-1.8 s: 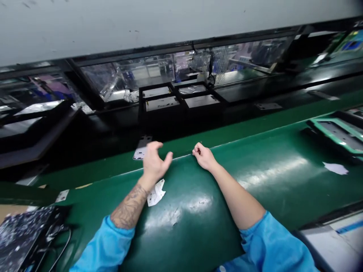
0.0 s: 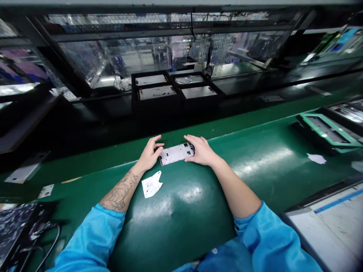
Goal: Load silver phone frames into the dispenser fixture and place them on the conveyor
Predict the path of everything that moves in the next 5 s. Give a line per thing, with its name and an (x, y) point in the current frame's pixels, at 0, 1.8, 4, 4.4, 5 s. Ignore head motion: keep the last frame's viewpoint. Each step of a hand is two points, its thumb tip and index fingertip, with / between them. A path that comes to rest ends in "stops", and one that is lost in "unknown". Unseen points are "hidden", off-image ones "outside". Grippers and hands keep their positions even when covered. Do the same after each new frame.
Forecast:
silver phone frame: (177, 153) outside outside stops
right hand: (185, 159)/(184, 136) outside (257, 232)/(256, 232) (168, 156)/(172, 151) (169, 160)/(171, 152)

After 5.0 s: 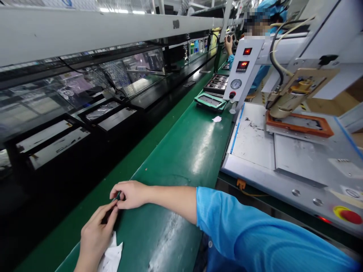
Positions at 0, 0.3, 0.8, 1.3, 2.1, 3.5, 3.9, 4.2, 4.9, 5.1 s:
left hand: (117, 209)/(117, 203) (118, 209)/(117, 205) (119, 210)/(117, 208) (118, 210)/(114, 209) (117, 209)/(114, 209) (120, 215)/(116, 218) (121, 217)/(113, 231) (122, 218)/(116, 231) (120, 215)/(116, 221) (112, 209)/(108, 211)
right hand: (116, 209)/(113, 200) (117, 209)/(111, 201) (118, 210)/(110, 203) (117, 209)/(110, 203) (117, 207)/(110, 202) (118, 211)/(103, 212) (117, 210)/(99, 220) (117, 212)/(97, 223) (116, 209)/(99, 210) (118, 203)/(103, 200)

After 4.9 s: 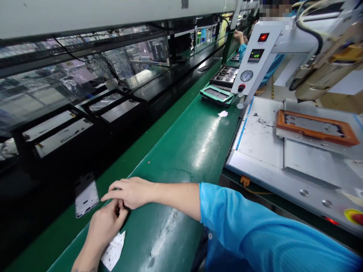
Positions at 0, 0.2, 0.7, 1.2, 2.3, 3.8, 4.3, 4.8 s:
silver phone frame: (315, 127) (315, 127) (315, 127) (315, 127) (315, 127) (236, 161) (192, 139) (192, 139)
silver phone frame: (86, 195) (86, 195) (97, 184) (112, 168) (164, 178) (159, 174) (176, 176) (229, 172)
orange hinged fixture lid: (316, 127) (316, 127) (316, 127) (316, 127) (339, 128) (360, 119) stops
left hand: (123, 205)/(120, 210) (116, 199)/(112, 200) (114, 183)/(85, 182) (120, 171)/(96, 161) (163, 187)/(152, 168) (161, 183)/(151, 170) (158, 183)/(149, 173) (149, 182)/(139, 175)
right hand: (120, 199)/(103, 199) (121, 194)/(107, 190) (124, 189)/(111, 183) (152, 195)/(137, 186) outside (242, 169)/(245, 155) (172, 194)/(178, 168) (227, 183)/(224, 164)

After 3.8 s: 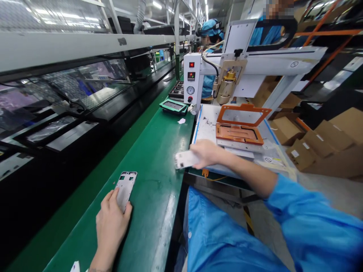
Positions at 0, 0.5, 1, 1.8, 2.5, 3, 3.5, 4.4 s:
silver phone frame: (188, 159) (155, 148) (155, 148) (155, 148) (155, 148) (155, 148) (155, 148) (133, 139)
silver phone frame: (124, 190) (140, 186) (178, 169) (232, 131) (208, 125) stops
orange hinged fixture lid: (243, 115) (243, 115) (243, 115) (243, 115) (239, 122) (230, 127) stops
left hand: (127, 199)/(116, 189) (123, 200)/(113, 193) (114, 202)/(102, 199) (121, 201)/(107, 197) (122, 201)/(109, 195) (123, 201)/(110, 196) (123, 201)/(110, 196) (122, 199)/(116, 192)
right hand: (196, 164)/(195, 152) (138, 206)/(144, 178) (185, 179)/(181, 163) (236, 138)/(233, 128) (242, 120)/(242, 116) (275, 178)/(285, 173) (282, 178)/(287, 172) (137, 160)/(139, 149)

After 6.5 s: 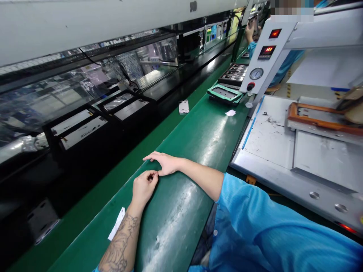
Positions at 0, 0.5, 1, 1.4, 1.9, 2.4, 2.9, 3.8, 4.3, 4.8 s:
silver phone frame: (43, 221) (43, 221) (43, 221) (43, 221) (43, 221) (43, 221) (43, 221) (87, 174) (99, 165) (143, 166)
left hand: (157, 174)/(158, 175) (156, 178)/(157, 179) (156, 179)/(156, 181) (156, 178)/(155, 180) (157, 175)/(157, 176) (156, 173)/(155, 172) (156, 173)/(154, 170) (115, 167)/(92, 166) (112, 171)/(87, 167) (145, 181)/(125, 165)
right hand: (157, 174)/(143, 161) (157, 175)/(141, 163) (157, 174)/(140, 165) (157, 175)/(140, 164) (158, 172)/(143, 158) (158, 164)/(146, 158) (161, 162)/(147, 157) (161, 158)/(151, 155) (159, 157)/(149, 154) (164, 148)/(157, 143)

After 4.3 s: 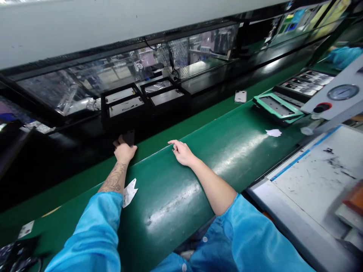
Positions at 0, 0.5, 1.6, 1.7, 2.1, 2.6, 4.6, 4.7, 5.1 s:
silver phone frame: (128, 139) (160, 155) (161, 157) (161, 157) (161, 158) (161, 158) (176, 168) (173, 170) (181, 181)
left hand: (136, 146)/(121, 135) (157, 165)/(147, 146) (163, 169)/(157, 153) (163, 169)/(157, 153) (163, 169)/(157, 153) (163, 168)/(157, 153) (170, 173)/(165, 157) (168, 173)/(163, 157) (167, 174)/(165, 164)
right hand: (176, 150)/(168, 144) (183, 144)/(178, 137) (189, 146)/(187, 134) stops

